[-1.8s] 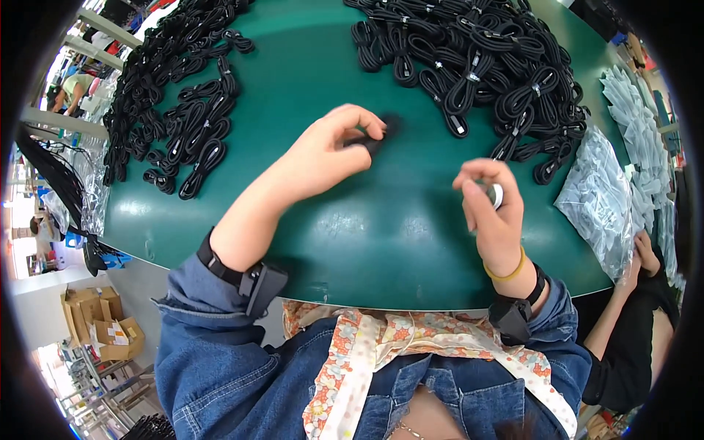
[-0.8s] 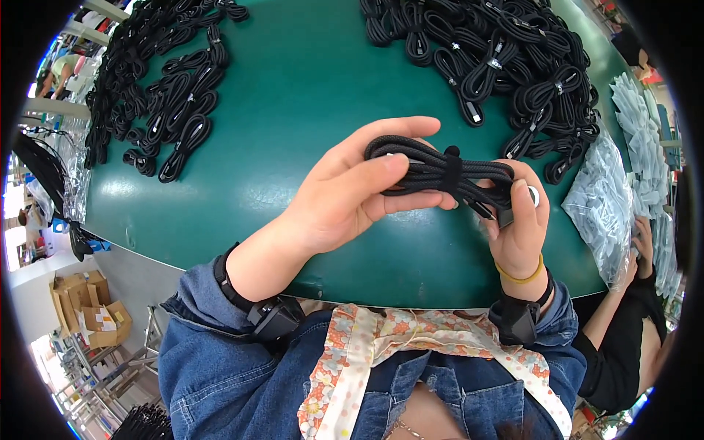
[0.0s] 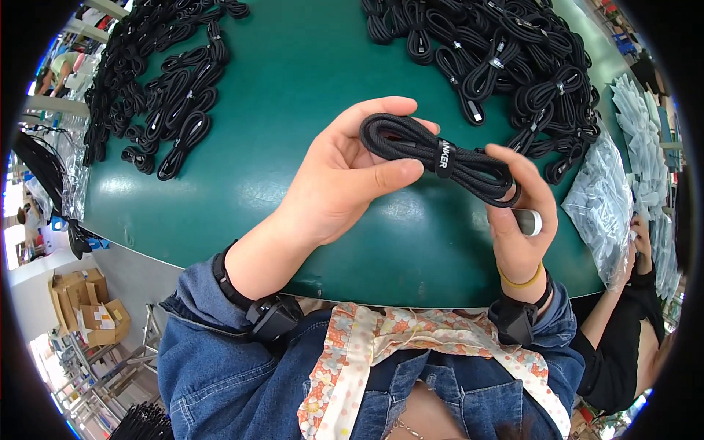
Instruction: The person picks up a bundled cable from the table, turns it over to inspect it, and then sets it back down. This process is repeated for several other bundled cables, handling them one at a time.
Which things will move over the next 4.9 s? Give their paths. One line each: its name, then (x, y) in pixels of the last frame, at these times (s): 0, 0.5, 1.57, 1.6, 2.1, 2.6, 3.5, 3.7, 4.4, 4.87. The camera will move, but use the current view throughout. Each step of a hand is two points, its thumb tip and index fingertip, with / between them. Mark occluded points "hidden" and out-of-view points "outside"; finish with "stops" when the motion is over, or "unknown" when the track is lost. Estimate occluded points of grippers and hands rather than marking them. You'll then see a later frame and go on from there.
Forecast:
bundled black cable: (218, 44) (218, 44) (288, 68) (312, 77) (434, 168) (435, 165) (431, 180) (414, 251) hidden hidden
bundled black cable: hidden hidden hidden hidden (182, 105) (182, 105) (182, 105) (182, 105) (355, 110) (415, 166)
left hand: (409, 163)/(410, 97) (413, 189)/(413, 107) (295, 80)/(284, 48) (310, 84)/(302, 52) (410, 200)/(423, 136) (404, 180)/(413, 128) (370, 125)/(372, 91) (264, 69)/(249, 35) (367, 142)/(351, 63) (398, 198)/(402, 111)
right hand: (487, 209)/(508, 160) (497, 200)/(514, 139) (500, 194)/(468, 156) (494, 197)/(464, 159) (488, 201)/(472, 163) (471, 209)/(496, 149) (481, 192)/(457, 194) (444, 226)/(435, 227) (492, 196)/(466, 153) (486, 228)/(477, 164)

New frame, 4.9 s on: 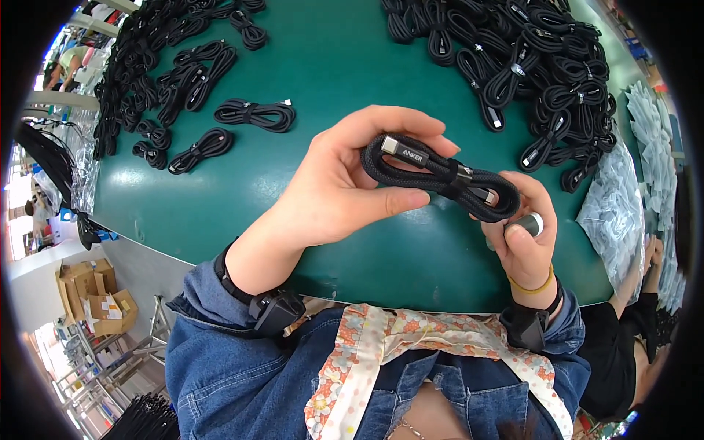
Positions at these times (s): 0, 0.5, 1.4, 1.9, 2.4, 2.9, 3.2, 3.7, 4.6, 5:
bundled black cable: (255, 114) (255, 114) (264, 114) (441, 160) (462, 176) (459, 184) (458, 182) hidden hidden hidden
left hand: (422, 206)/(429, 118) (405, 131)/(414, 173) (256, 132)/(271, 97) (416, 173)/(420, 103) (425, 188)/(435, 113) (408, 138)/(422, 160) (411, 127)/(415, 179) (380, 98)/(383, 102) (389, 125)/(384, 120) (184, 47)/(185, 48)
right hand: (505, 238)/(499, 173) (498, 240)/(491, 184) (565, 196)/(556, 133) (502, 208)/(486, 166) (503, 209)/(493, 169) (517, 206)/(486, 186) (519, 187)/(491, 210) (587, 175)/(552, 158) (509, 150)/(487, 185) (484, 174)/(479, 199)

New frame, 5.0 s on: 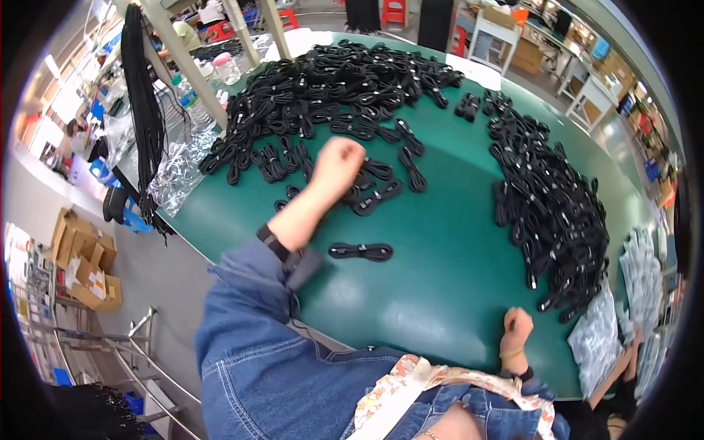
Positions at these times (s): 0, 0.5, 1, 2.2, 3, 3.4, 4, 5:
bundled black cable: hidden hidden hidden (314, 295) (314, 295) (314, 295) (330, 275) (487, 294)
heap of bundled black cables: (264, 123) (269, 121) (309, 167) (320, 205) (345, 201) stops
left hand: (360, 152)/(358, 152) (259, 107)/(246, 102) (307, 162)/(300, 146) (292, 173)/(284, 165) (281, 319)/(290, 255) (288, 293)/(292, 236) (306, 289)/(309, 273) (467, 312)/(478, 291)
right hand: (519, 313)/(511, 326) (515, 311)/(507, 325) (506, 307)/(504, 318) (504, 307)/(505, 317) (489, 306)/(490, 313) (538, 292)/(532, 309) (521, 290)/(519, 304) (541, 304)/(530, 321)

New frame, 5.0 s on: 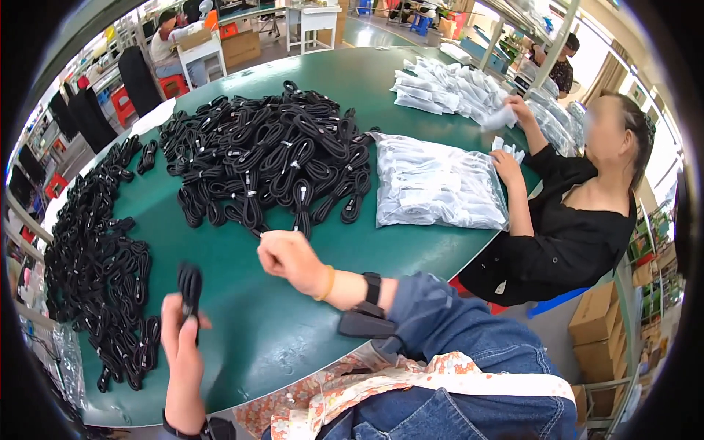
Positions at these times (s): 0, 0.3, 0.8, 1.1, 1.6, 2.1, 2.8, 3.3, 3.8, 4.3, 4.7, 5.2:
bundled black cable: (190, 297) (223, 269) (216, 270) (217, 272) (240, 275) (234, 281) (233, 280) (256, 288) (259, 119) hidden hidden hidden
bundled black cable: hidden hidden hidden hidden hidden hidden hidden hidden (139, 289) (132, 271) (224, 280) (228, 291)
left hand: (191, 326)/(185, 301) (213, 278)/(217, 267) (207, 280)/(210, 270) (209, 282)/(211, 271) (230, 291)/(215, 273) (230, 296)/(202, 270) (225, 298)/(198, 270) (188, 278)/(192, 258) (149, 301)/(130, 286) (122, 281)/(121, 275) (209, 301)/(202, 271) (222, 306)/(211, 288)
right hand: (262, 247)/(277, 268) (262, 252)/(275, 270) (258, 269)/(277, 280) (263, 262)/(281, 276) (270, 243)/(264, 235) (266, 277)/(251, 243) (265, 269)/(256, 251) (267, 265)/(267, 265) (306, 183)/(288, 190) (281, 230)/(269, 226) (271, 278)/(252, 234) (268, 281)/(257, 261)

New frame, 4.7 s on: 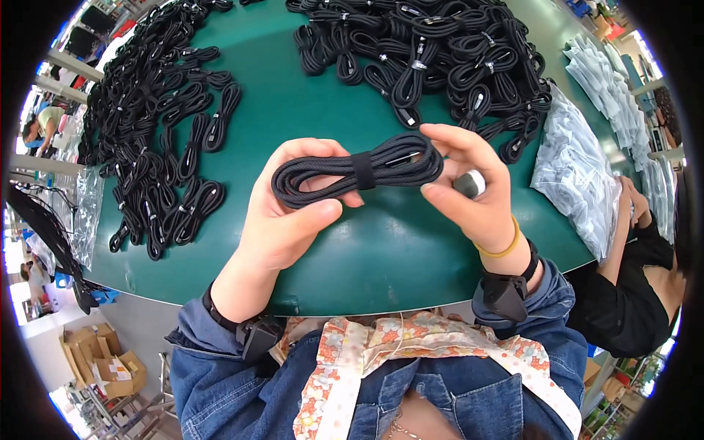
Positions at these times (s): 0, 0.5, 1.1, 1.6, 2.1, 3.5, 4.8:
bundled black cable: (359, 170) (353, 186) (377, 189) (359, 164) (365, 164) hidden hidden
bundled black cable: (199, 210) (199, 210) (199, 210) (199, 210) (199, 210) (207, 191) (362, 200)
left hand: (328, 199)/(326, 144) (340, 210)/(329, 174) (371, 210)/(352, 163) (333, 172)/(323, 133) (340, 182)/(323, 129) (212, 203)/(208, 171) (353, 219)/(343, 174)
right hand: (424, 194)/(426, 123) (423, 199)/(406, 159) (437, 148)/(434, 189) (429, 170)/(412, 152) (422, 186)/(413, 144) (551, 115)/(523, 118) (426, 191)/(408, 180)

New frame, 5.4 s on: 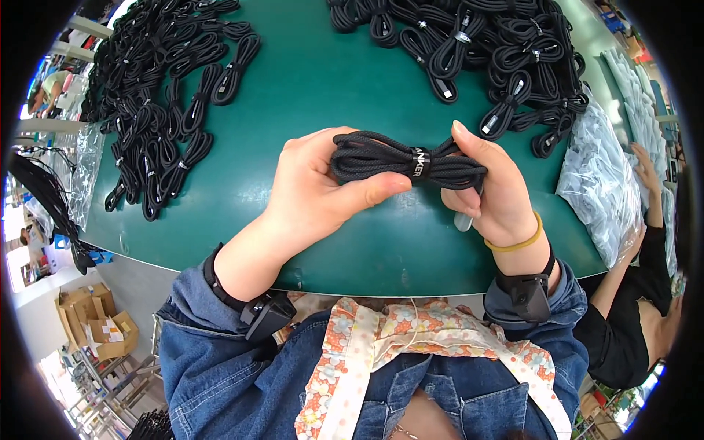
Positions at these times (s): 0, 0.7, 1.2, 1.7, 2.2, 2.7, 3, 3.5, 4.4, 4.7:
bundled black cable: (409, 163) (406, 152) (396, 218) hidden hidden hidden hidden hidden hidden hidden
bundled black cable: (235, 69) (235, 69) (235, 69) (376, 111) (406, 140) (413, 161) (412, 185) (561, 8) (631, 84) (631, 84)
left hand: (400, 186)/(388, 155) (367, 162)/(379, 113) (246, 92)/(219, 67) (341, 136)/(351, 106) (381, 160)/(364, 90) (399, 178)/(385, 96) (383, 213)/(391, 176) (377, 162)/(397, 163) (201, 145)/(184, 127) (204, 141)/(188, 126)
right hand: (467, 122)/(462, 179) (479, 122)/(448, 116) (450, 163)/(434, 162) (478, 120)/(456, 97) (463, 157)/(472, 120) (474, 126)/(461, 138) (439, 166)/(444, 174) (562, 109)/(542, 111) (415, 139)/(424, 147) (412, 145)/(433, 148)

